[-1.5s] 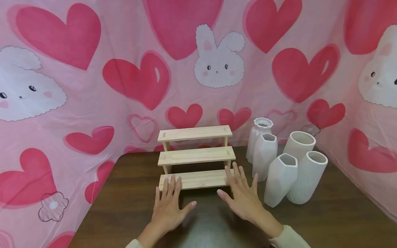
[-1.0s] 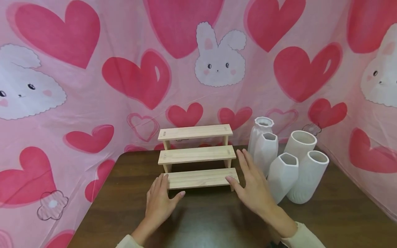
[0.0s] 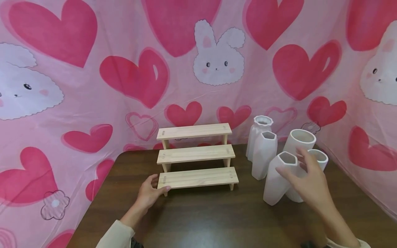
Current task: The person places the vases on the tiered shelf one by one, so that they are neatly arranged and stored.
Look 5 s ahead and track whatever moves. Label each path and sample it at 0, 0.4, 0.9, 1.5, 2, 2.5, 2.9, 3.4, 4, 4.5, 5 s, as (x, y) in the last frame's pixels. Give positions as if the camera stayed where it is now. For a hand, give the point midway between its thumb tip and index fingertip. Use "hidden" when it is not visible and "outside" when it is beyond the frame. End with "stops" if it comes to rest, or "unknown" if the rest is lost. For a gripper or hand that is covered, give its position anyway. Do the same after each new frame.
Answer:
white faceted vase: (278, 180) (278, 178) (278, 178) (271, 181) (251, 177) (223, 170) (205, 163) (189, 159) (185, 157) stops
right hand: (289, 157) (286, 164) (288, 164) (282, 165) (259, 162) (224, 156) (203, 147) (185, 145) (178, 143) (177, 144) (201, 143)

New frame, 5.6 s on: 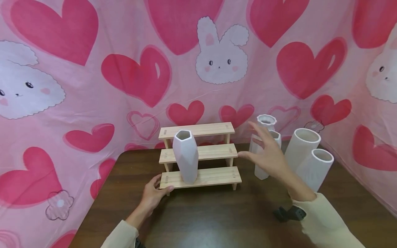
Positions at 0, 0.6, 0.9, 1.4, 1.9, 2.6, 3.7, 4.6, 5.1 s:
white tapered textured vase: (314, 172) (314, 172) (314, 172) (310, 174) (310, 175) (291, 173) (227, 157) (216, 156) (217, 156)
right hand: (244, 138) (313, 131) (322, 141) (319, 161) (319, 161) (302, 158) (229, 143) (213, 141) (223, 141)

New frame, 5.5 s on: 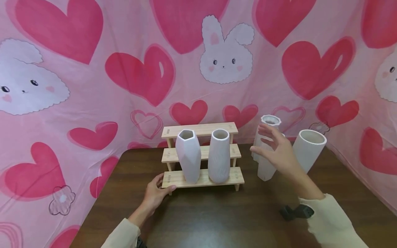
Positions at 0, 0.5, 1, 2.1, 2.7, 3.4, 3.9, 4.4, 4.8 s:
white faceted vase: (268, 161) (268, 161) (268, 161) (271, 155) (269, 151) (268, 131) (252, 114) (235, 105) (221, 105)
right hand: (256, 136) (278, 134) (279, 140) (275, 143) (277, 137) (281, 110) (264, 93) (242, 83) (226, 84)

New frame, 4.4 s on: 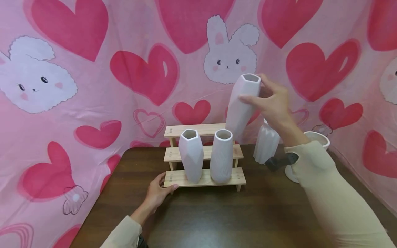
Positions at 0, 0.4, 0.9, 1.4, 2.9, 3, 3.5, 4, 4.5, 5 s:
white faceted vase: (242, 106) (228, 106) (208, 113) (196, 117) (196, 123) stops
right hand: (246, 84) (230, 84) (206, 93) (192, 102) (193, 110) (193, 111) (206, 103) (239, 108) (262, 116) (304, 124)

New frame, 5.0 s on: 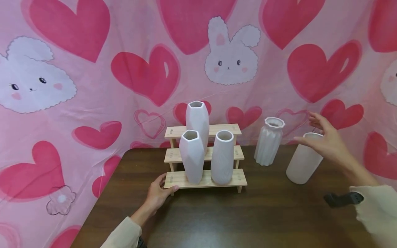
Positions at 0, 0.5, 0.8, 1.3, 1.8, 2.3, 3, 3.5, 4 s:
white wide cylindrical vase: (306, 159) (307, 159) (307, 158) (307, 158) (306, 158) (301, 153) (282, 140) (265, 130) (245, 127)
right hand: (306, 125) (320, 141) (318, 144) (316, 143) (315, 144) (312, 138) (292, 123) (270, 110) (245, 110)

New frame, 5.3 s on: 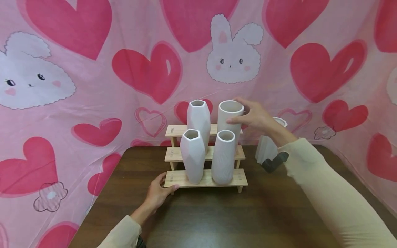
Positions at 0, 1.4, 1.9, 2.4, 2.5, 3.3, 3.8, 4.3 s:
white ribbed vase with scalloped rim: (267, 146) (267, 146) (267, 146) (272, 142) (272, 142) (271, 141) (275, 129) (275, 110)
right hand: (228, 112) (259, 113) (278, 112) (273, 125) (273, 125) (276, 124) (283, 107) (286, 84)

